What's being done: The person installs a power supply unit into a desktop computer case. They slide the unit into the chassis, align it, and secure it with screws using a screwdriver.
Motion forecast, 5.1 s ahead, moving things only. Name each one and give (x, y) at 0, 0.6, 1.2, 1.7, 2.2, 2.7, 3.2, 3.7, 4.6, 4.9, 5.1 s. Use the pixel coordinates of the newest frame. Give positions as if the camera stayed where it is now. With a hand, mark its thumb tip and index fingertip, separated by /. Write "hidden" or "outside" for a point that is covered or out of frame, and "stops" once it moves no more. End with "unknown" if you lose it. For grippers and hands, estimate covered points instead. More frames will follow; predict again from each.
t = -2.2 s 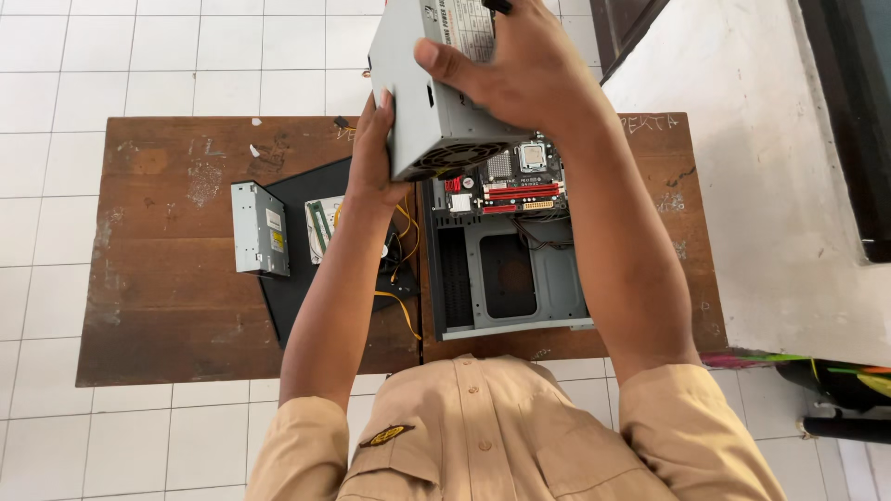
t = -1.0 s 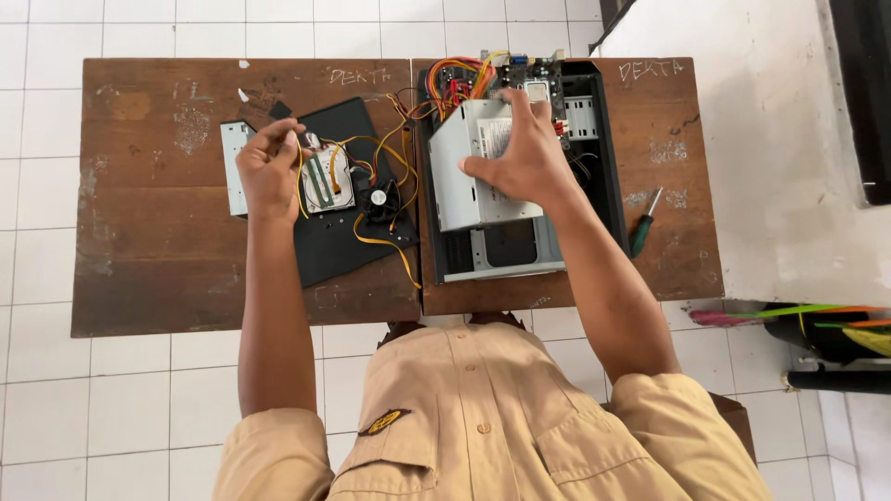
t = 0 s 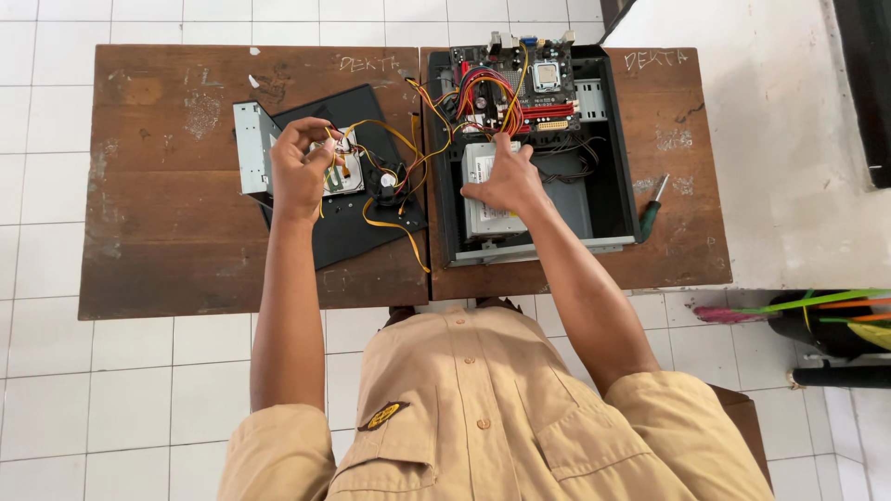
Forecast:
bundle of red, yellow and black power cables: (484, 100) (491, 109) (493, 120) (506, 105) (506, 105) (500, 119) (503, 119) (502, 134) stops
left hand: (328, 142)/(326, 123) (415, 170)/(394, 148) (450, 154)/(443, 157) (484, 108)/(483, 110) (489, 116)/(489, 115) (489, 143)/(488, 147) (480, 114)/(464, 59) (487, 121)/(492, 110) (488, 109)/(500, 103) stops
right hand: (458, 187)/(498, 141) (476, 200)/(504, 152) (471, 208)/(500, 157) (469, 206)/(495, 160) (467, 208)/(496, 161) (459, 211)/(490, 167) (460, 202)/(494, 161) (463, 205)/(490, 169) (525, 67)/(535, 78) (529, 63)/(535, 75) (526, 63)/(525, 69)

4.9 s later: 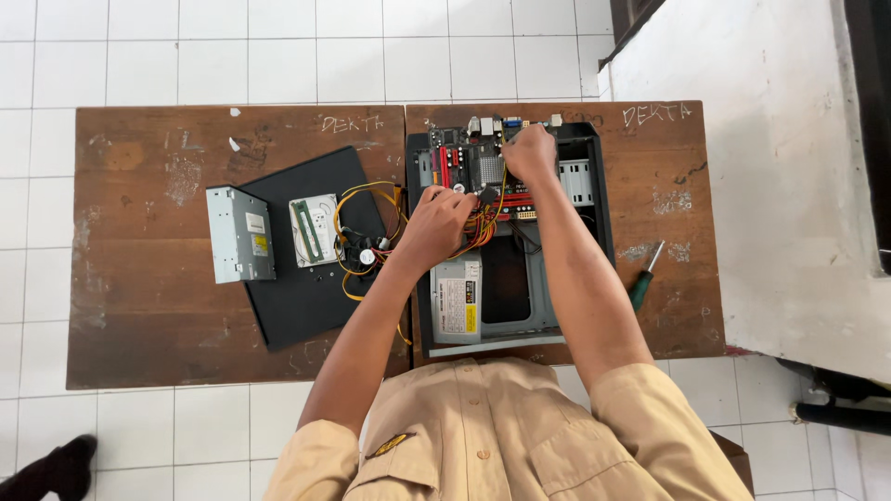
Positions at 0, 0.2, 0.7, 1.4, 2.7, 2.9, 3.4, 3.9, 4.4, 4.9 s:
bundle of red, yellow and black power cables: (482, 224) (482, 225) (482, 225) (493, 239) (495, 257) (502, 261) (511, 270) (519, 261) (517, 258) (507, 249)
left hand: (464, 209)/(474, 200) (463, 212)/(472, 202) (461, 213)/(472, 205) (467, 234)/(480, 223) (462, 208)/(446, 149) (471, 235)/(477, 169) (480, 234)/(481, 182) (482, 292)/(474, 256) (486, 312)/(484, 262) (482, 286)/(465, 255)
right hand: (511, 145)/(516, 161) (509, 143)/(507, 151) (508, 139)/(512, 136) (521, 217)/(515, 215) (505, 270)/(499, 253) (504, 268)/(498, 258) (515, 275)/(511, 269) (549, 270)/(533, 263) (556, 261)/(537, 273) (491, 302)/(518, 267)

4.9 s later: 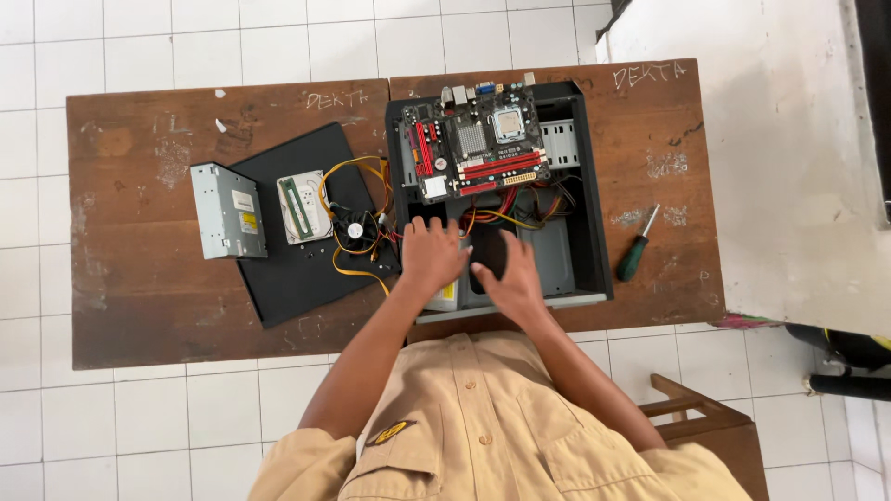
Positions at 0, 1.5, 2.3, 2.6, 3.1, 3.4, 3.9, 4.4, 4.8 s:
left hand: (468, 253)/(450, 223) (435, 340)/(401, 328) (451, 337)/(397, 315) (454, 331)/(396, 314) (445, 326)/(392, 315) (446, 330)/(390, 311) stops
right hand: (475, 267)/(503, 232) (440, 235)/(438, 231) (425, 239)/(434, 248) (422, 240)/(437, 255) (421, 242)/(439, 254) (422, 239)/(433, 250) stops

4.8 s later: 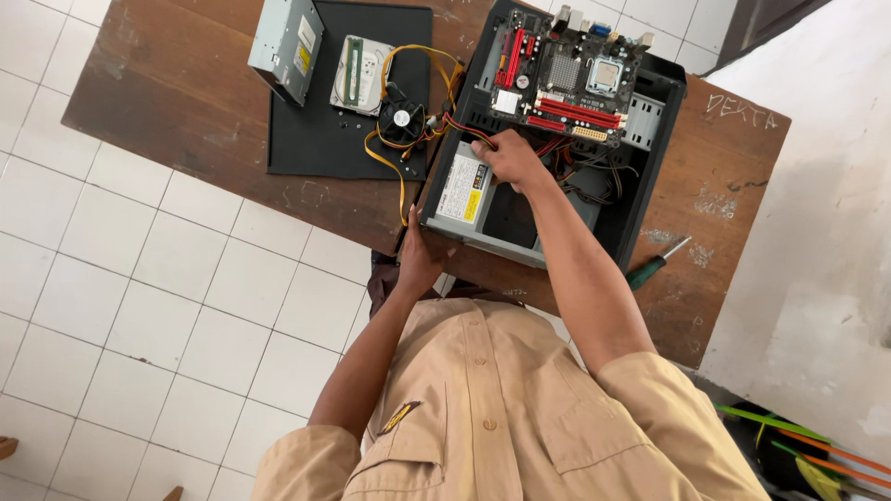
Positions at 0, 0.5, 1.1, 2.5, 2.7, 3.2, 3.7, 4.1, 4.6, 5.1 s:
left hand: (457, 249)/(410, 204) (459, 247)/(415, 205) (435, 237)/(419, 207) (422, 240)/(423, 201) (422, 241)/(424, 201) (422, 246)/(425, 196) (423, 247)/(413, 216) (459, 258)/(406, 219) (442, 253)/(422, 222) (454, 250)/(423, 223)
right hand: (477, 147)/(481, 164) (477, 145)/(482, 163) (465, 159)/(468, 168) (460, 157)/(460, 171) (460, 156)/(462, 172) (462, 157)/(461, 174) (464, 156)/(464, 171) stops

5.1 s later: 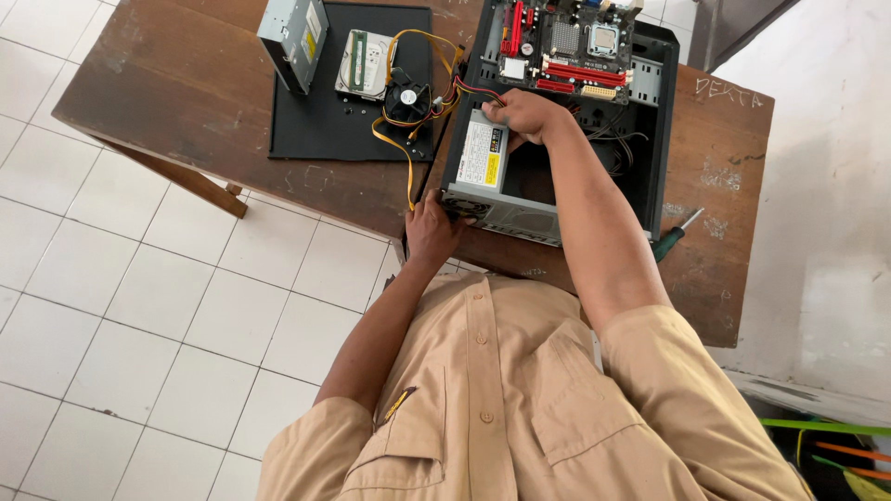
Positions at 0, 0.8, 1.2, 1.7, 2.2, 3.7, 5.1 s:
grey metal power supply unit: (483, 152) (484, 151) (484, 152) (484, 149) (482, 152) (491, 138) (480, 170)
left hand: (471, 219)/(437, 192) (461, 225)/(435, 190) (462, 223)/(435, 190) (470, 223)/(434, 187) (441, 197)/(423, 164) (484, 177)/(495, 144) (485, 184)/(515, 163)
right hand: (481, 107)/(482, 125) (486, 107)/(486, 129) (484, 107)/(488, 130) (485, 107)/(487, 131) (491, 113)/(488, 132) (493, 101)/(488, 118) (508, 218)/(500, 227)

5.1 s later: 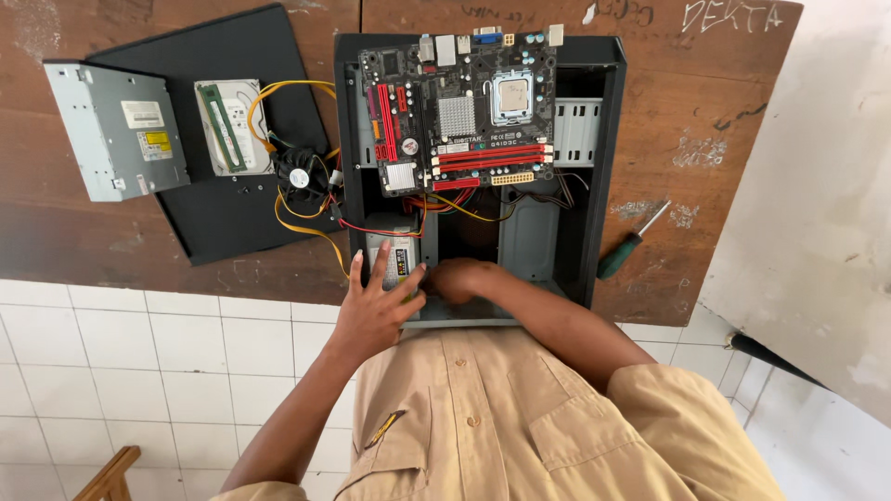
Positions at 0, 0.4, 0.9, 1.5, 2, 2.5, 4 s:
grey metal power supply unit: (394, 267) (395, 258) (393, 263) (393, 244) (388, 245) (387, 251) (394, 262)
left hand: (396, 314)/(419, 295) (396, 322)/(422, 290) (419, 300)/(431, 269) (439, 268)/(424, 218) (416, 272)/(415, 210) (418, 280)/(418, 220) (426, 296)/(423, 239)
right hand: (438, 296)/(433, 298) (435, 298)/(426, 301) (426, 299)/(419, 293) (419, 276)/(419, 259) (421, 296)/(416, 292) (433, 307)/(422, 301) (440, 257)/(428, 229)

